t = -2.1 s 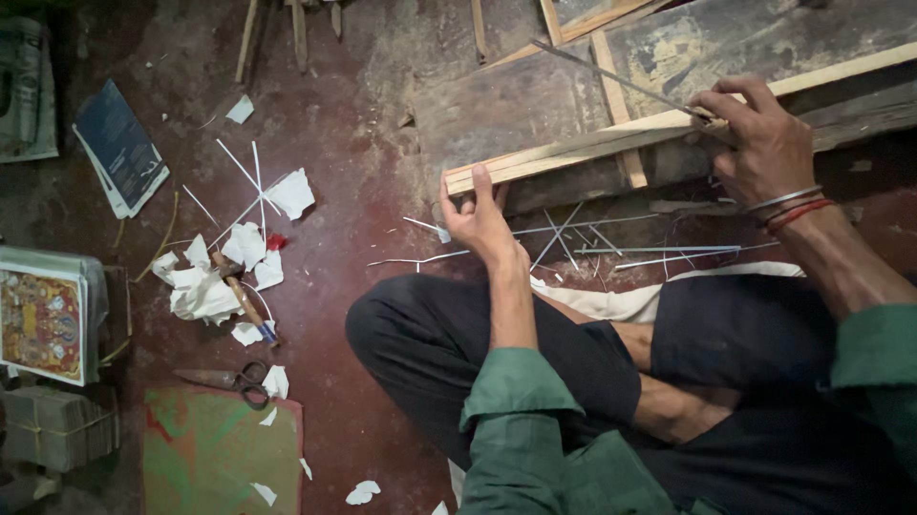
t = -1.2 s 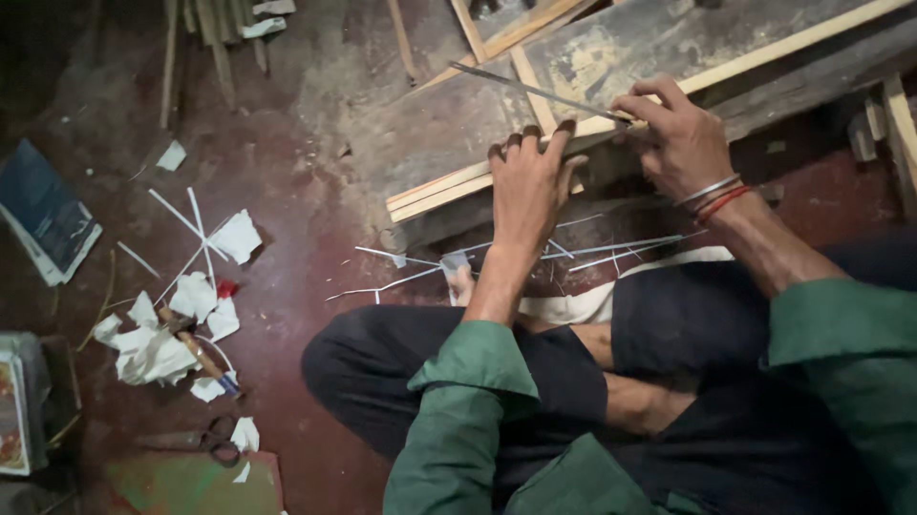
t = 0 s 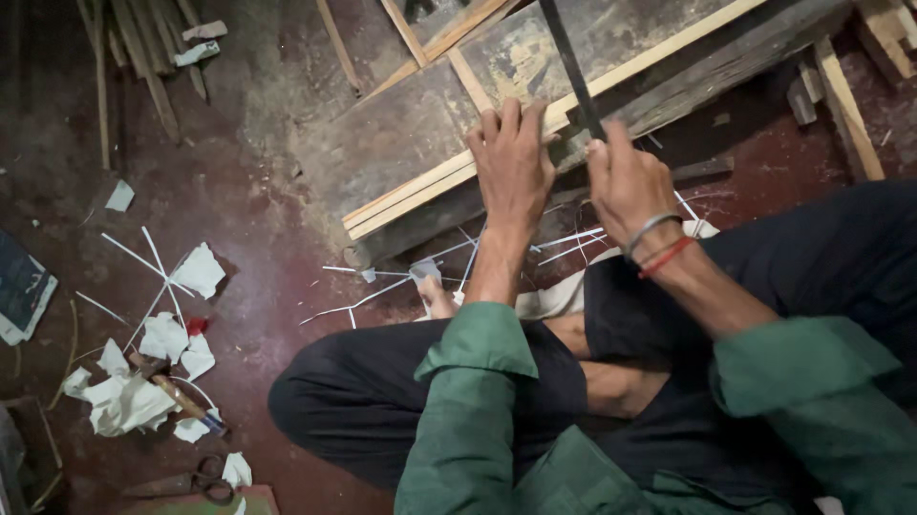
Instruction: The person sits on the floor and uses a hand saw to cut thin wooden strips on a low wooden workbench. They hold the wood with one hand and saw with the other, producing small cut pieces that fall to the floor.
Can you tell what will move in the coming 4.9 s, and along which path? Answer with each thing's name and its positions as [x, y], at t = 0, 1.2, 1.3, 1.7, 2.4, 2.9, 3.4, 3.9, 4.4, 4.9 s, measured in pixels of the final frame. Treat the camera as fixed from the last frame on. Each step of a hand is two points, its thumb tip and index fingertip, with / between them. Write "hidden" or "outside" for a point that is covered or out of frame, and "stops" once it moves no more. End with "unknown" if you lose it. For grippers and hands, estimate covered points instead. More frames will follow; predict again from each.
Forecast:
hand saw with wrapped handle: [580, 89] [560, 91] [560, 91] [559, 91] [562, 86] [563, 90] [636, 202] [576, 83] [563, 87] [562, 81]
right hand: [598, 146]/[603, 142] [569, 149]/[590, 123] [569, 148]/[589, 132] [570, 148]/[589, 124] [571, 145]/[589, 126] [571, 149]/[589, 130] [653, 259]/[666, 248] [589, 140]/[598, 119] [578, 139]/[591, 121] [575, 140]/[592, 122]

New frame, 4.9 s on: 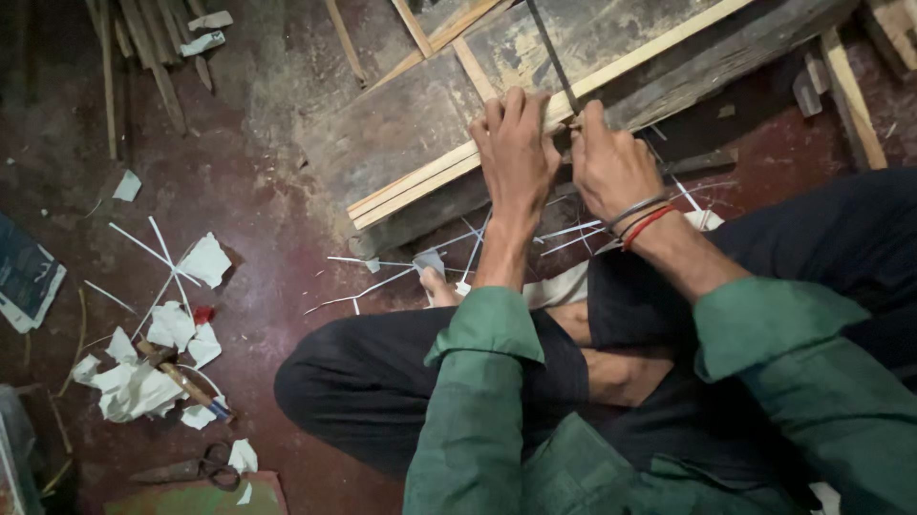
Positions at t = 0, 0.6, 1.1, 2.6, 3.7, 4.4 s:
hand saw with wrapped handle: [562, 77] [613, 177] [726, 185] [731, 86] [580, 110] [551, 108]
long pale wooden strip: [583, 86] [595, 84] [594, 98] [588, 84] [565, 102] [558, 109]
medium-length wooden strip: [458, 169] [460, 175] [466, 180] [467, 168] [481, 248] [481, 248]
left hand: [546, 133]/[548, 92] [544, 138]/[548, 98] [612, 210]/[597, 143] [488, 176]/[492, 137] [495, 155]/[479, 134] [491, 157]/[469, 147]
right hand: [574, 136]/[591, 118] [626, 259]/[636, 245] [695, 261]/[690, 258] [691, 144]/[693, 145] [590, 168]/[603, 160] [561, 161]/[579, 154]

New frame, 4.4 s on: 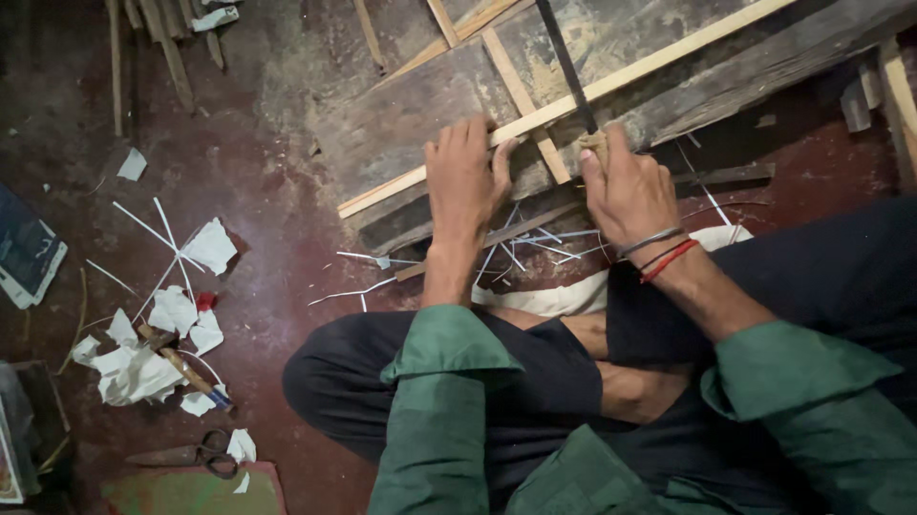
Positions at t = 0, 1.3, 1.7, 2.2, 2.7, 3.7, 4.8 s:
hand saw with wrapped handle: [579, 94] [635, 61] [642, 65] [636, 70] [627, 67] [637, 74] [630, 80]
long pale wooden strip: [585, 96] [660, 58] [646, 70] [643, 73] [639, 71] [643, 77] [631, 82]
short wooden stick: [526, 107] [539, 94] [515, 88] [538, 79] [538, 90] [552, 73] [539, 83]
left hand: [512, 142]/[489, 130] [573, 109]/[549, 92] [600, 106]/[576, 82] [594, 143]/[593, 73] [561, 151]/[527, 77] [606, 109]/[595, 88] [600, 107]/[592, 92]
right hand: [585, 151]/[603, 144] [636, 124]/[652, 120] [644, 131]/[662, 125] [639, 135]/[656, 125] [629, 135]/[649, 127] [640, 138]/[657, 128] [636, 140]/[652, 127]

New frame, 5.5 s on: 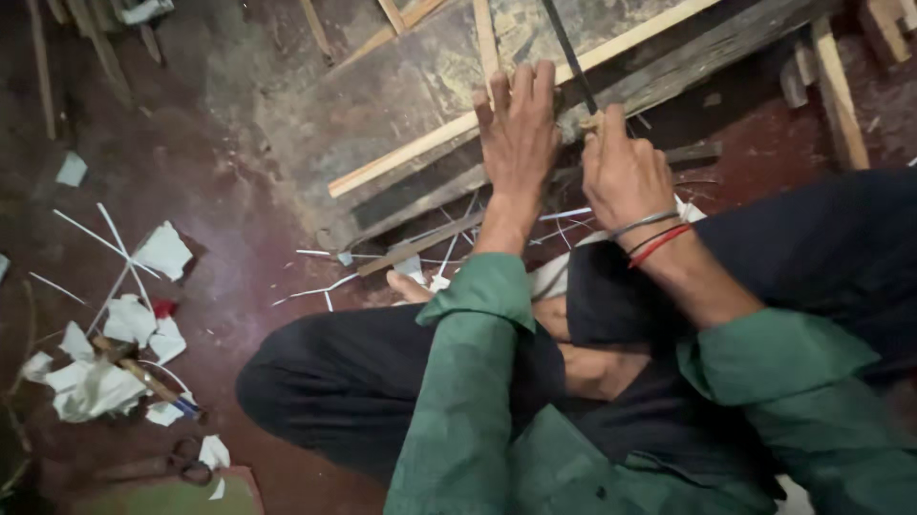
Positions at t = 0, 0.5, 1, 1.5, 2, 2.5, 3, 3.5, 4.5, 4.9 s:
hand saw with wrapped handle: [580, 80] [576, 106] [574, 111] [566, 108] [558, 83] [580, 127] [554, 111] [551, 95] [568, 132] [557, 120]
long pale wooden strip: [570, 69] [563, 81] [565, 72] [562, 89] [575, 92] [571, 92] [561, 97] [561, 98] [554, 86] [556, 90]
left hand: [533, 112]/[542, 81] [532, 125]/[535, 78] [549, 138]/[537, 90] [531, 139]/[531, 101] [537, 138]/[539, 100] [532, 149]/[534, 105] [525, 135]/[526, 100] [529, 147]/[526, 110] [516, 130]/[518, 95] [517, 127]/[518, 93]
right hand: [591, 149]/[606, 126] [592, 158]/[608, 133] [595, 193]/[601, 180] [576, 162]/[586, 152] [571, 161]/[579, 142] [583, 209]/[596, 198] [569, 169]/[582, 158] [561, 161]/[575, 146] [605, 203]/[600, 196] [587, 171]/[586, 173]

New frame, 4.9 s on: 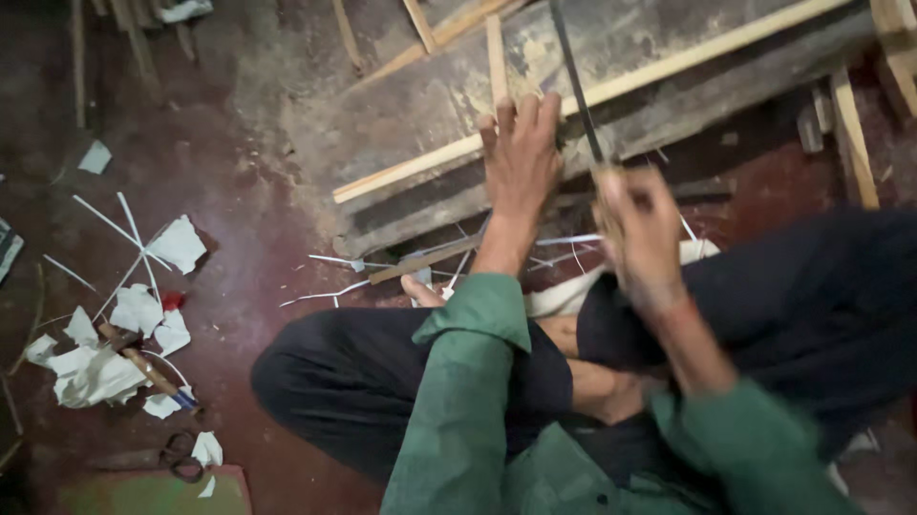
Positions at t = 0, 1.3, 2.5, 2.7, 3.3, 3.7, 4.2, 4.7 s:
hand saw with wrapped handle: [589, 126] [598, 156] [587, 153] [574, 105] [575, 120] [570, 89] [574, 135] [579, 133]
long pale wooden strip: [587, 97] [591, 114] [585, 115] [572, 93] [577, 102] [581, 95] [569, 103] [571, 102]
left hand: [545, 130]/[551, 97] [540, 130]/[553, 90] [537, 147]/[543, 102] [533, 144]/[543, 103] [531, 137]/[544, 105] [535, 145]/[538, 96] [517, 124]/[529, 80] [531, 130]/[540, 83]
right hand: [614, 178]/[611, 180] [611, 163]/[610, 163] [603, 166]/[608, 170] [597, 151]/[601, 160] [598, 137]/[610, 134] [596, 154]/[600, 152] stops

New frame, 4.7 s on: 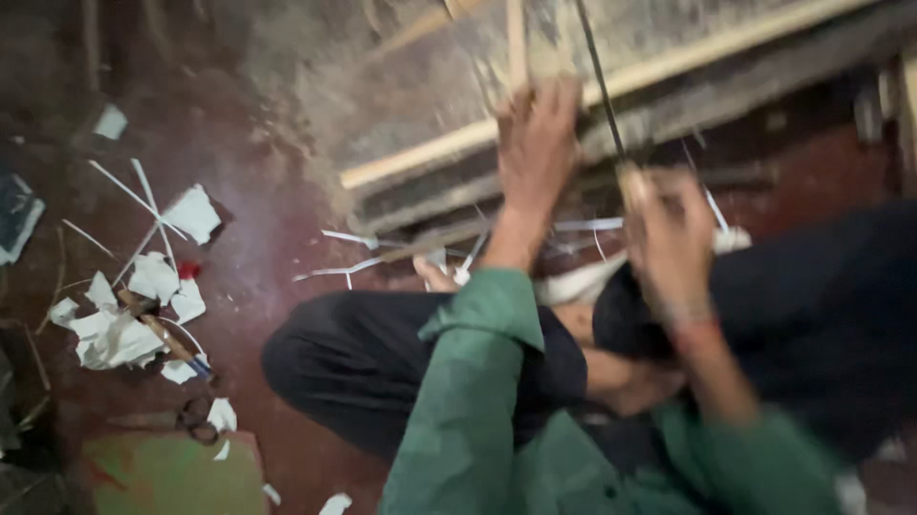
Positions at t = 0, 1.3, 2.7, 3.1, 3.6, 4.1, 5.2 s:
hand saw with wrapped handle: [612, 123] [593, 76] [606, 124] [596, 99] [600, 124] [591, 79] [586, 92]
long pale wooden strip: [605, 89] [588, 90] [606, 84] [601, 99] [605, 109] [598, 92] [592, 103]
left hand: [560, 117]/[572, 67] [560, 135]/[574, 94] [553, 124]/[564, 79] [556, 139]/[568, 106] [555, 134]/[566, 89] [561, 145]/[570, 116] [555, 159]/[561, 121]
right hand: [629, 148]/[632, 151] [625, 141]/[627, 149] [629, 168]/[629, 174] [619, 151]/[618, 158] [623, 168]/[625, 177] [618, 135]/[620, 143] [606, 153]/[609, 163]

